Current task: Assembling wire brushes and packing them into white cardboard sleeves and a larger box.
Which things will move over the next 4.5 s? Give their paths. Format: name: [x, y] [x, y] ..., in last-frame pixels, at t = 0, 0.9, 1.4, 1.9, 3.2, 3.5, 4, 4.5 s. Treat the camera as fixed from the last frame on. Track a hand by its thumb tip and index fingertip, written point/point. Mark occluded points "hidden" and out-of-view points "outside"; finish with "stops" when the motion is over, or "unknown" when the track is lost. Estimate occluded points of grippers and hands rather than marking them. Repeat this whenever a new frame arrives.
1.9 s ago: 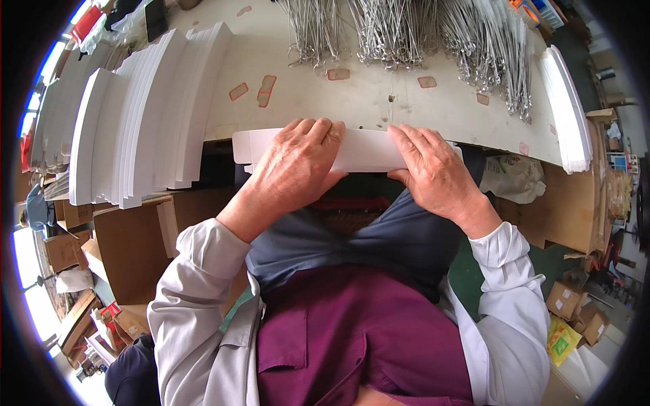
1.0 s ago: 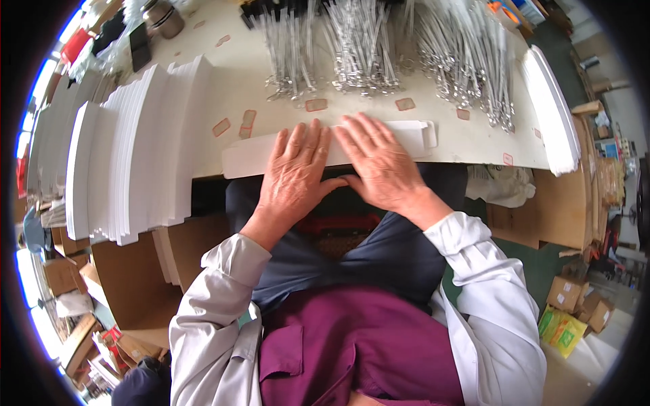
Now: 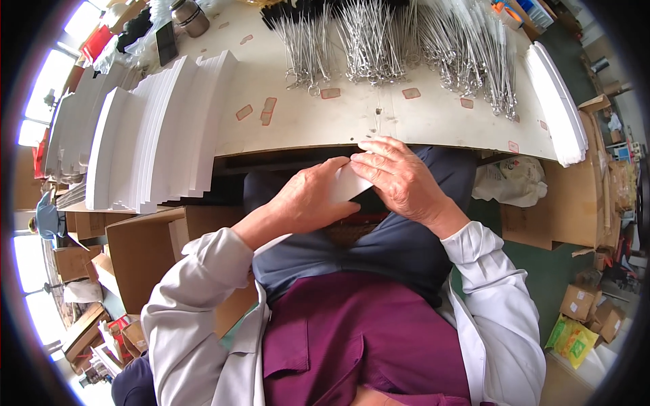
long white cardboard sleeve: [320, 201] [315, 225] [317, 229] [315, 232] [315, 232] [313, 231] [308, 219] [229, 131]
left hand: [348, 210]/[341, 164] [343, 230]/[332, 188] [344, 229]/[338, 197] [344, 230]/[326, 195] [342, 230]/[326, 202] [340, 230]/[324, 202] [334, 227]/[316, 196] [251, 102]/[228, 108]
right hand: [372, 178]/[360, 161] [340, 211]/[342, 217] [343, 213]/[348, 190] [342, 211]/[339, 209] [336, 220]/[337, 207] [331, 226]/[332, 201] [338, 205]/[337, 187] [378, 115]/[379, 110]

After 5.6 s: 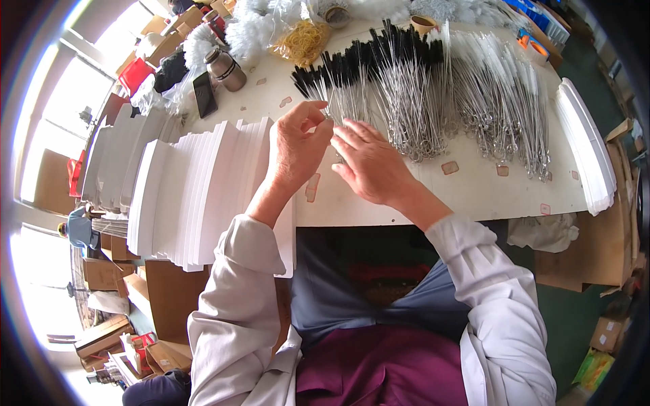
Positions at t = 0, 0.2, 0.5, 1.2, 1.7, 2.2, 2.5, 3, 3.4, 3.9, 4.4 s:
bunch of black-bristled wire brushes: [323, 106] [319, 99] [312, 103] [469, 188] [502, 167] [504, 166] [503, 165] [477, 118] [451, 114] [462, 123] [409, 199]
bunch of white-bristled wire brushes: hidden hidden hidden hidden hidden [445, 79] [457, 75] [471, 71] [475, 65] [411, 151] [397, 210]
left hand: [327, 123]/[323, 125] [310, 105]/[310, 108] [266, 131]/[262, 139] [417, 274]/[420, 274] [447, 142]/[445, 136] [440, 132]/[439, 127] [447, 106]/[444, 105] [460, 93]/[460, 94] [438, 45]/[449, 46] [306, 3]/[336, 15] [343, 124]/[345, 129]
right hand: [343, 161]/[341, 135] [336, 154]/[335, 130] [338, 149]/[336, 127] [478, 155]/[452, 151] [503, 158]/[488, 157] [502, 162]/[484, 163] [500, 162]/[483, 165] [476, 103]/[460, 110] [451, 96]/[439, 100] [459, 111]/[439, 124] [410, 204]/[391, 223]

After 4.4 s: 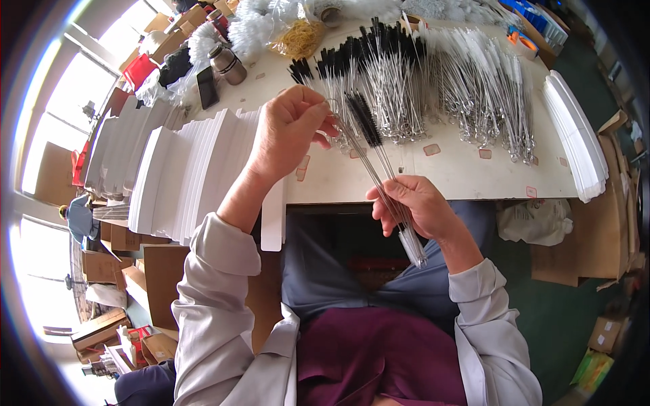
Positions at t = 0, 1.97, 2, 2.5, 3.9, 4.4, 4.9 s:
long white cardboard sleeve: [273, 193] [237, 169] [236, 170] [237, 173] [289, 217] [308, 275] [324, 282]
bunch of black-bristled wire brushes: [389, 175] [363, 238] [363, 238] [361, 242] hidden [385, 252] [372, 250]
bunch of white-bristled wire brushes: [376, 183] [355, 238] [355, 238] [352, 245] hidden [385, 254] [369, 247]
left hand: [325, 104]/[327, 109] [275, 170]/[278, 158] [274, 170]/[277, 158] [273, 177]/[281, 165] [337, 219]/[362, 213] [361, 282]/[361, 246] [356, 279]/[346, 256]
right hand: [390, 179]/[373, 198] [373, 252]/[376, 264] [372, 252]/[375, 265] [372, 255]/[377, 277] [359, 238]/[364, 229] [369, 268]/[379, 257] [387, 233]/[382, 233]

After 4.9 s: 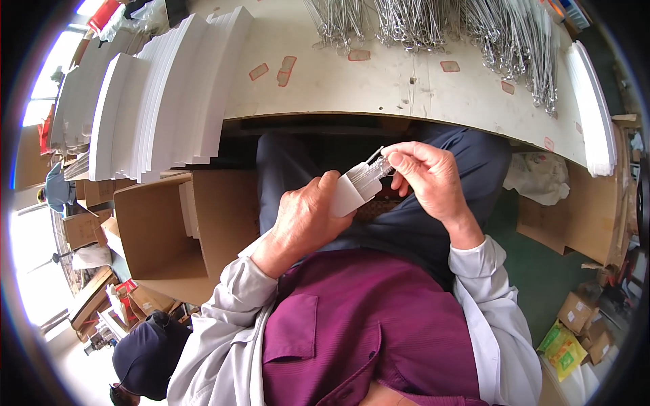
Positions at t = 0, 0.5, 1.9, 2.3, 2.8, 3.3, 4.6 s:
left hand: [348, 209]/[337, 181] [347, 211]/[334, 186] [347, 207]/[333, 182] [350, 210]/[336, 185] [352, 209]/[338, 186] [356, 205]/[339, 166] [362, 207]/[348, 168]
right hand: [392, 156]/[384, 155] [374, 167]/[378, 157] [371, 173]/[375, 167] [370, 173]/[376, 160] [356, 187]/[361, 181] [356, 195]/[359, 175] [360, 190]/[363, 187]

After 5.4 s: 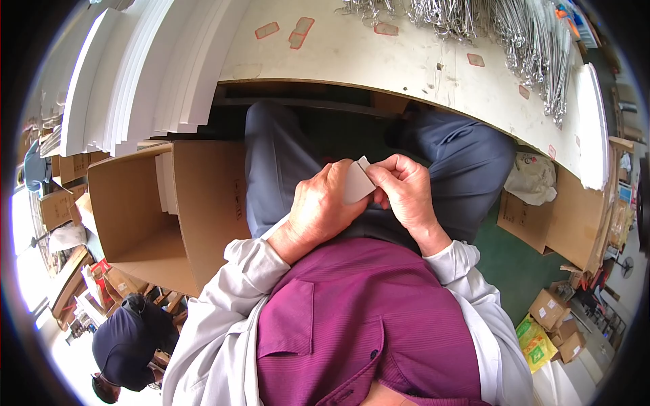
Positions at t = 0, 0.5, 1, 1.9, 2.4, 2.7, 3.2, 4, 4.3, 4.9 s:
long white cardboard sleeve: [325, 201] [327, 198] [315, 193] [85, 77] [87, 76] [80, 85] stops
left hand: [362, 193]/[351, 165] [358, 191]/[346, 157] [354, 182]/[340, 152] [95, 99]/[88, 88] [96, 70]/[85, 66] [135, 62]/[124, 36] [324, 37]/[313, 20] [324, 44]/[318, 29] [336, 38]/[323, 24] [343, 31]/[328, 31]
right hand: [369, 168]/[370, 173] [358, 182]/[359, 158] [351, 179]/[349, 154] [407, 72]/[405, 67] [407, 79]/[408, 77] [393, 73]/[394, 73] [538, 134]/[540, 132] [591, 149]/[599, 148] [517, 83]/[521, 72] [468, 54]/[469, 73]

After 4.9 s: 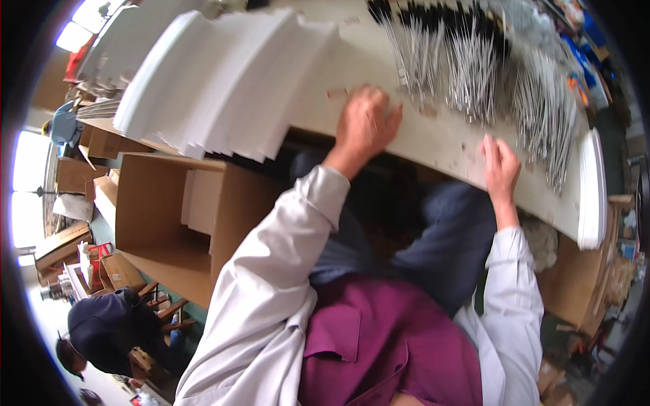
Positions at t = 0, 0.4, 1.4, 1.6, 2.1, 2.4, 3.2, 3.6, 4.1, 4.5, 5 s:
left hand: [397, 107]/[384, 105] [400, 106]/[386, 102] [402, 110]/[386, 107] [403, 112]/[387, 110] [377, 156]/[375, 148] [316, 206]/[292, 190] [314, 229]/[282, 217] [313, 250]/[284, 248] [285, 265]/[274, 267] [195, 215]/[190, 212] [136, 121]/[125, 131]
right hand: [488, 137]/[487, 152] [489, 139]/[486, 147] [489, 144]/[487, 153] [489, 144]/[488, 154] [487, 139]/[483, 148] [496, 142]/[492, 145] [497, 164]/[502, 173] [494, 169]/[499, 176] [502, 156]/[507, 168] [499, 159]/[502, 172] [503, 168]/[508, 181]

